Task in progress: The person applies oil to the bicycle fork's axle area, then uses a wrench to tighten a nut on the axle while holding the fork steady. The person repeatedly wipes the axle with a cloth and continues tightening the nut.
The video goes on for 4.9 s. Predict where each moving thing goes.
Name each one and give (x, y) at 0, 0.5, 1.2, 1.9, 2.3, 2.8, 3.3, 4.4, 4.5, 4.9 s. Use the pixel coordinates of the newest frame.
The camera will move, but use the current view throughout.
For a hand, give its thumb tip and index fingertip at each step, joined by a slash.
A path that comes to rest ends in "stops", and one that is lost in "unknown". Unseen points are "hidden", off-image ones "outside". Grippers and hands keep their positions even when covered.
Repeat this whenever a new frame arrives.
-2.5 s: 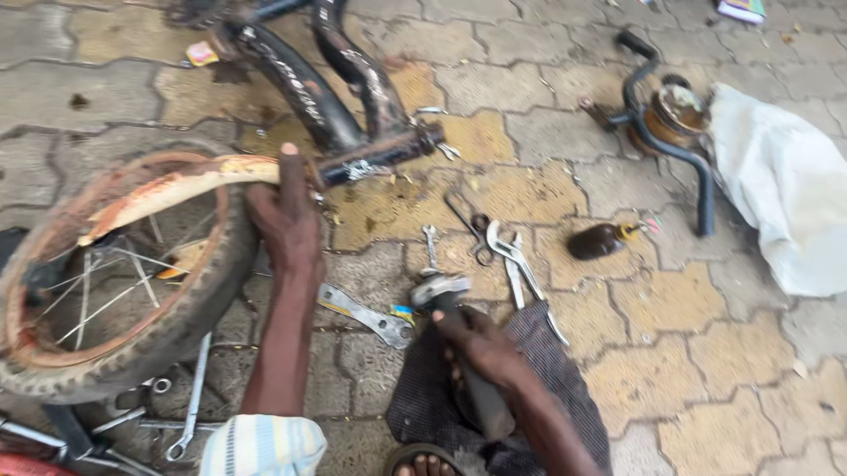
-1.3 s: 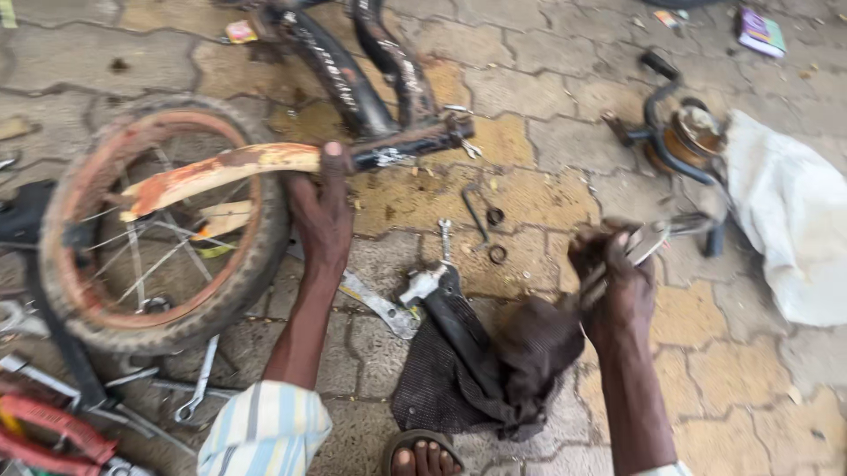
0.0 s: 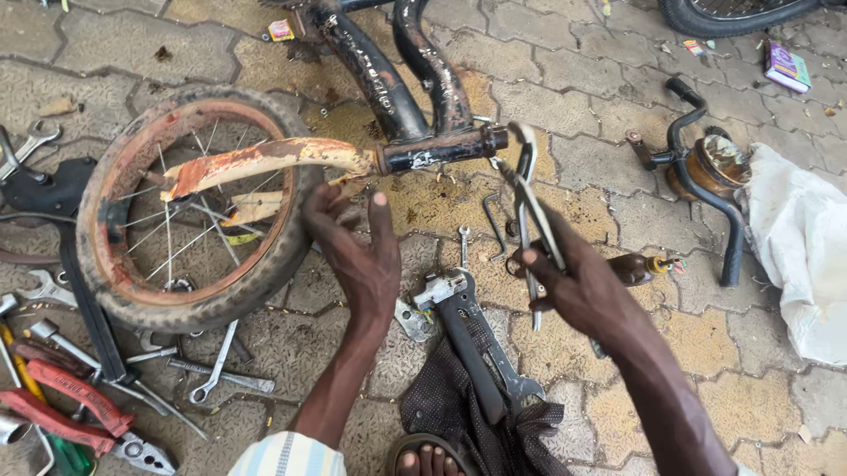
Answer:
rusty bicycle fork with small wheel: (218, 198) (202, 201) (199, 200) (204, 198) (200, 197) (194, 194) (171, 195) (190, 173) stops
silver water pump pliers: (532, 218) (518, 210) (507, 214) (519, 216) (513, 209) (508, 213) (501, 209) (497, 209) stops
left hand: (385, 202)/(340, 191) (336, 158)/(350, 156) (331, 133)/(339, 137) (336, 149)/(332, 141) (334, 149)/(334, 141) (328, 146)/(330, 141) (326, 125)/(326, 131) (332, 128)/(342, 133) (335, 132)/(346, 139) (325, 132)/(336, 132)
right hand: (521, 253)/(533, 203) (509, 243)/(521, 190) (492, 244)/(499, 255) (513, 230)/(511, 233) (508, 228)/(511, 224) (488, 240)/(504, 262) (489, 236)/(495, 239) (486, 227)/(479, 247) (487, 232)/(483, 239) (481, 227)/(476, 247)

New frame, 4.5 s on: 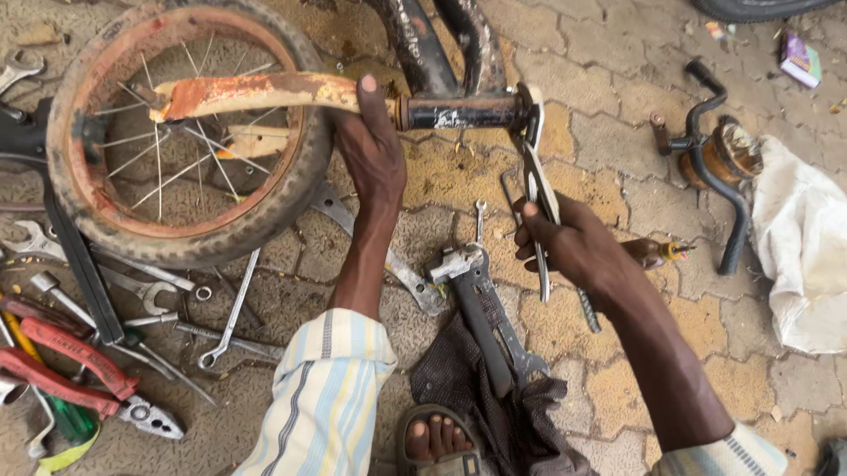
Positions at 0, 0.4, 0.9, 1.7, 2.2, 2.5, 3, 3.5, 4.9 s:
rusty bicycle fork with small wheel: (208, 126) (201, 126) (206, 120) (211, 125) (191, 119) (184, 88) (151, 57) (175, 93) (185, 96)
silver water pump pliers: (537, 188) (541, 188) (540, 186) (541, 180) (527, 176) (514, 178) (496, 170) (513, 176) (531, 169)
left hand: (369, 90)/(377, 100) (358, 89)/(366, 92) (354, 76)/(338, 64) (356, 78)/(348, 69) (350, 59)/(349, 66) (357, 39)/(374, 81) (354, 29)/(350, 71) (334, 51)/(345, 87) (341, 65)/(316, 50)
right hand: (527, 208)/(516, 215) (523, 202)/(511, 223) (523, 223)/(513, 209) (528, 201)/(523, 200) (507, 202)/(517, 191) (495, 202)/(504, 189) (478, 180)/(474, 179) (500, 190)/(493, 195) (517, 184)/(504, 195)

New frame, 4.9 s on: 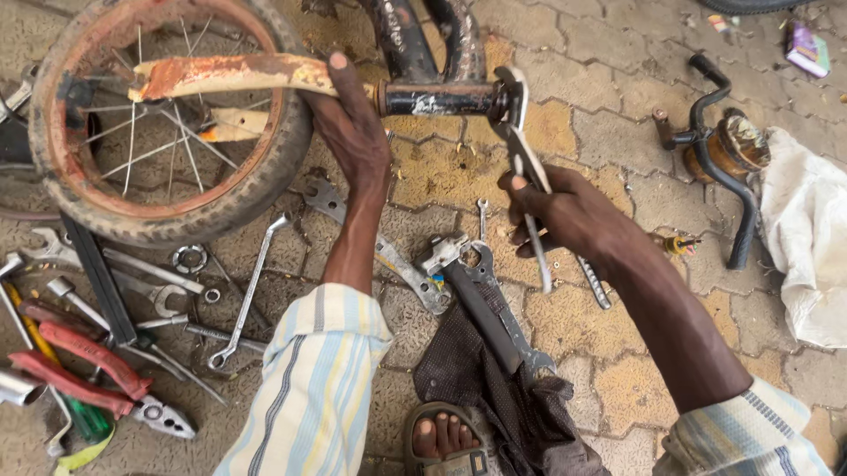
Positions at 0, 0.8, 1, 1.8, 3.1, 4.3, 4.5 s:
rusty bicycle fork with small wheel: (188, 108) (182, 73) (185, 61) hidden (203, 80) (195, 76) (199, 84)
silver water pump pliers: (529, 169) (511, 167) (512, 172) (532, 176) (538, 147) (536, 157) (538, 174)
left hand: (338, 73)/(315, 60) (360, 27)/(354, 58) (371, 26)/(352, 59) unknown
right hand: (515, 184)/(504, 196) (484, 188)/(489, 215) (484, 191)/(486, 212) (535, 208)/(521, 181) (531, 160)/(524, 144) (518, 170)/(512, 186) (530, 196)/(513, 180)

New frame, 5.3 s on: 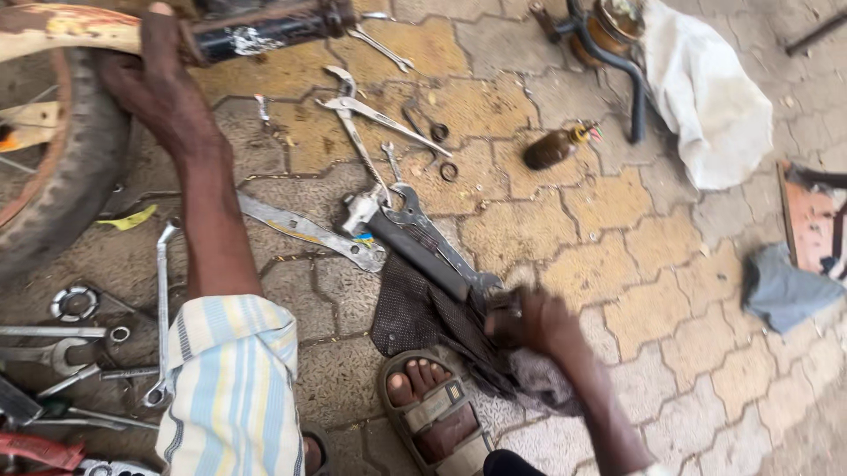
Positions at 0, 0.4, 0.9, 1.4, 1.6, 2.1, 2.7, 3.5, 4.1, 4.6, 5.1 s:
rusty bicycle fork with small wheel: (46, 112) (85, 118) outside outside outside outside outside outside outside outside outside
dark dotted cloth: (463, 331) (504, 315) (352, 39) (281, 39) outside (291, 38) (359, 63) (368, 49) (411, 9) stops
flat silver bicycle spanner: (294, 227) (294, 227) (294, 227) (294, 227) (294, 227) (294, 227) (294, 227) (294, 227) (294, 227) (321, 224) (434, 107)
left hand: (160, 17)/(149, 19) (144, 17)/(105, 16) (157, 16)/(149, 24) (171, 16)/(178, 35) (168, 16)/(171, 23) (167, 13)/(169, 22) outside/(187, 31) outside/(190, 23) outside/(187, 38) outside/(188, 43) outside/(182, 41)
right hand: (493, 316)/(509, 288) (556, 253)/(554, 246) (456, 12)/outside (349, 61)/(352, 17) outside (337, 59)/(358, 16) (378, 59)/(379, 56) (401, 44)/(395, 34) (337, 223)/(330, 199) (333, 251)/(343, 235) (443, 136)/(432, 135)

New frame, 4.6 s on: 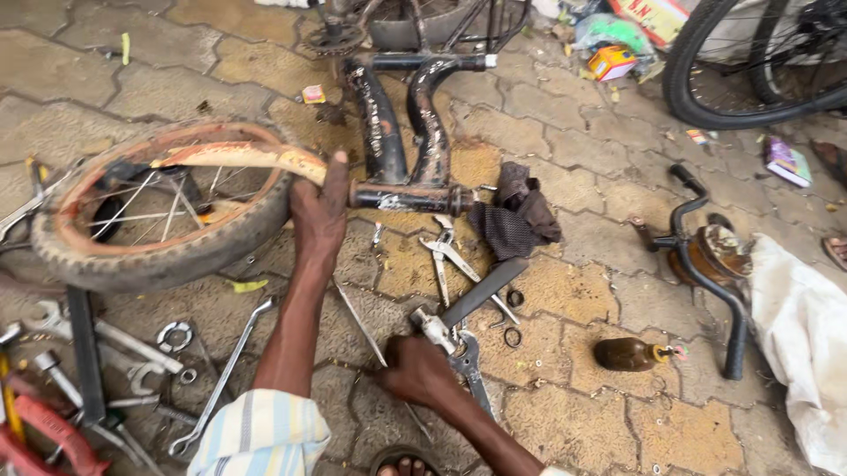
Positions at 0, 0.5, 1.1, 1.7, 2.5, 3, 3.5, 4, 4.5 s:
rusty bicycle fork with small wheel: (183, 196) (182, 193) (182, 198) (189, 191) (195, 189) (196, 193) (202, 191) (215, 190) (215, 190)
silver water pump pliers: (451, 262) (451, 262) (451, 262) (451, 262) (451, 262) (451, 262) (451, 262) (451, 262) (495, 250)
black-handled hammer: (472, 299) (472, 299) (472, 299) (472, 299) (472, 299) (472, 299) (451, 315) (457, 377) (457, 377)
flat silver bicycle spanner: (377, 350) (508, 298) (557, 209) (556, 150) (631, 128) (535, 274) (541, 292) stops
left hand: (338, 155)/(342, 189) (344, 160)/(339, 185) (345, 158)/(344, 186) (338, 156)/(344, 196) (332, 151)/(343, 183) (327, 149)/(337, 184) (329, 151)/(337, 181) outside outside
right hand: (377, 377)/(393, 364) (512, 318)/(503, 311) (581, 225)/(580, 199) (555, 180)/(564, 182) (589, 156)/(582, 181) (545, 282)/(548, 296) (464, 307)/(468, 298) (452, 306)/(474, 282) (494, 285)/(498, 277)

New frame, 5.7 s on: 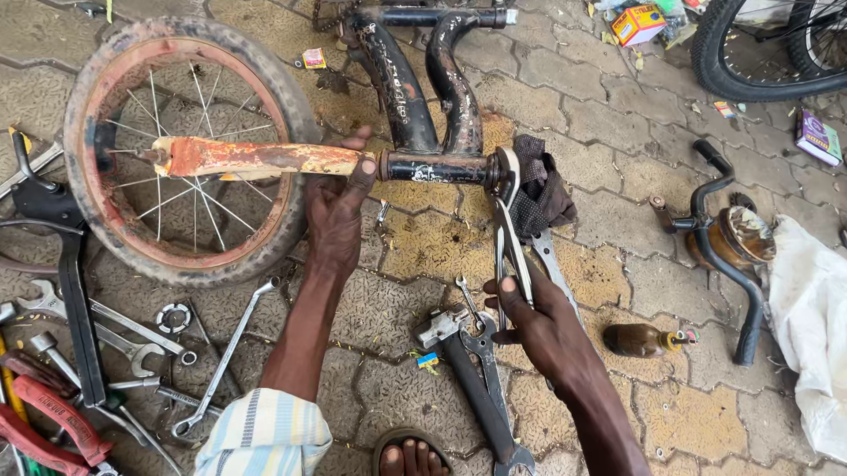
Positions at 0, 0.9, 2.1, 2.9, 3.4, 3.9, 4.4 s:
rusty bicycle fork with small wheel: (212, 155) (210, 154) (178, 139) (193, 153) (196, 147) (199, 147) (193, 149)
silver water pump pliers: (510, 238) (510, 231) (498, 235) (526, 228) (519, 214) (519, 220) (526, 257)
left hand: (375, 170)/(361, 149) outside (371, 117)/(366, 157) (343, 128)/(334, 136) (338, 129)/(342, 152) (333, 124)/(339, 158) (336, 126)/(336, 142)
right hand: (506, 282)/(498, 269) (503, 291)/(504, 277) (481, 277)/(471, 274) (554, 261)/(521, 259) (542, 278)/(538, 292) (521, 281)/(530, 274) (540, 291)/(532, 300)

